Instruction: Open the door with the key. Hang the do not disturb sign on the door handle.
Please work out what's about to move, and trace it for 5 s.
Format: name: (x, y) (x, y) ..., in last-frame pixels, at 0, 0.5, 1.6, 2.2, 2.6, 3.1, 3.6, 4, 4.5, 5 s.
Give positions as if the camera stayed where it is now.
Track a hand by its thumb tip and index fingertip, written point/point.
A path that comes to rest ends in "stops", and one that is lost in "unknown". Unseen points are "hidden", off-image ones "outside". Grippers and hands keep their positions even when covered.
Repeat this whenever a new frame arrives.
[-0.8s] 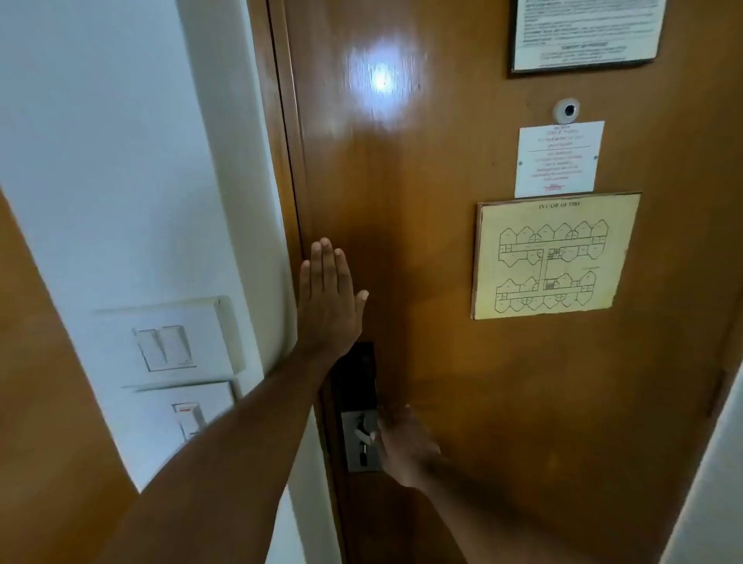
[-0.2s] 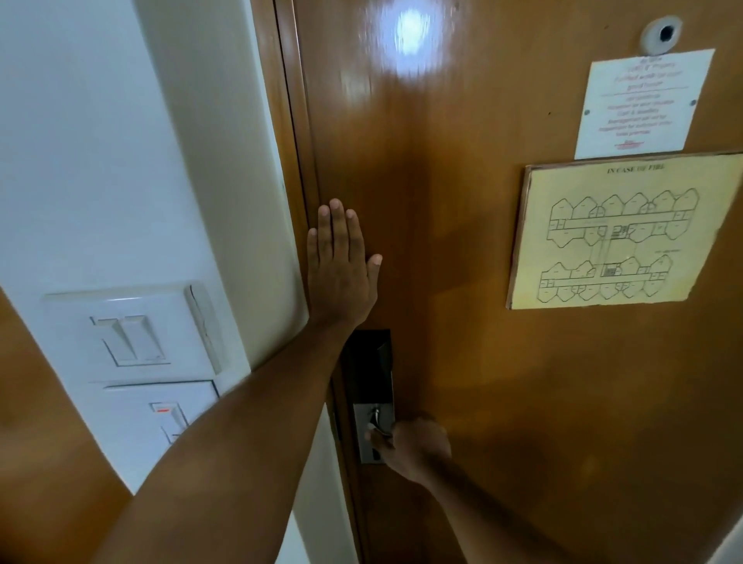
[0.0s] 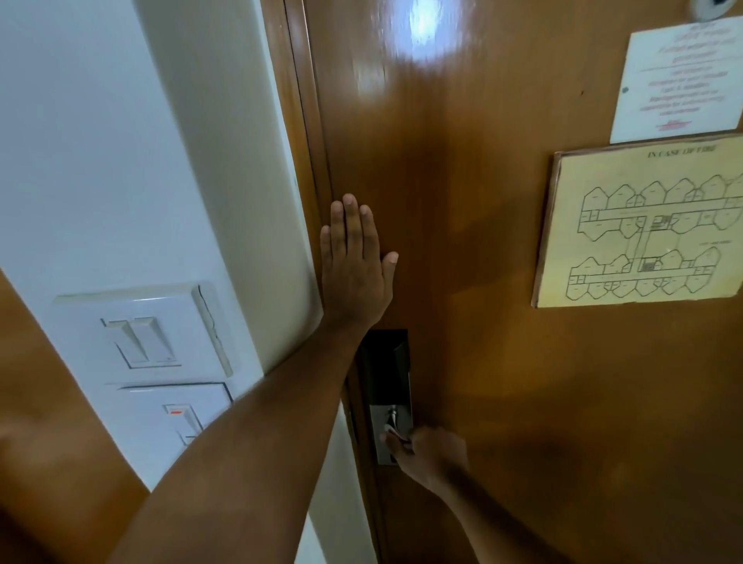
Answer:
brown wooden door: (540, 279) (534, 296) outside outside outside outside outside outside outside outside
left hand: (392, 248)/(360, 206) (391, 260)/(355, 215) outside/(424, 538) unknown
right hand: (382, 436)/(413, 459) (384, 460)/(425, 493) outside outside unknown

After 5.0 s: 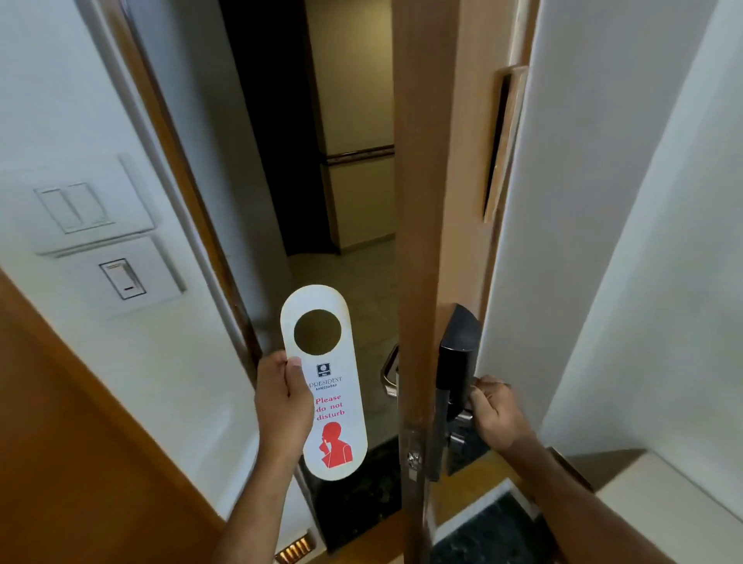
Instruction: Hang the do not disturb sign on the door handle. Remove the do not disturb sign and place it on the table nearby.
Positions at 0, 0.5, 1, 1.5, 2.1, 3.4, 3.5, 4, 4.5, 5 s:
brown wooden door: (450, 256) (400, 249) (381, 236) (369, 224) (357, 213) (352, 221) (351, 221) (351, 216) (370, 239) (370, 239)
white do not disturb sign: (325, 384) (276, 396) (285, 329) (257, 275) (276, 300) (271, 307) (271, 307) (271, 307) (324, 292) (573, 364)
left hand: (298, 359)/(294, 360) (222, 379)/(223, 375) (247, 333)/(244, 329) (246, 291)/(242, 286) (255, 323)/(257, 321) (249, 329)/(250, 330) (250, 330)/(251, 330) (251, 328)/(252, 327) (307, 308)/(305, 308) (495, 364)/(482, 342)
right hand: (469, 384)/(472, 413) (382, 356)/(393, 385) (333, 330)/(341, 353) (305, 333)/(309, 328) (303, 323)/(298, 313) (296, 316)/(292, 311) (287, 303)/(286, 307) (282, 291)/(287, 301) (359, 355)/(359, 353) (606, 431)/(603, 421)

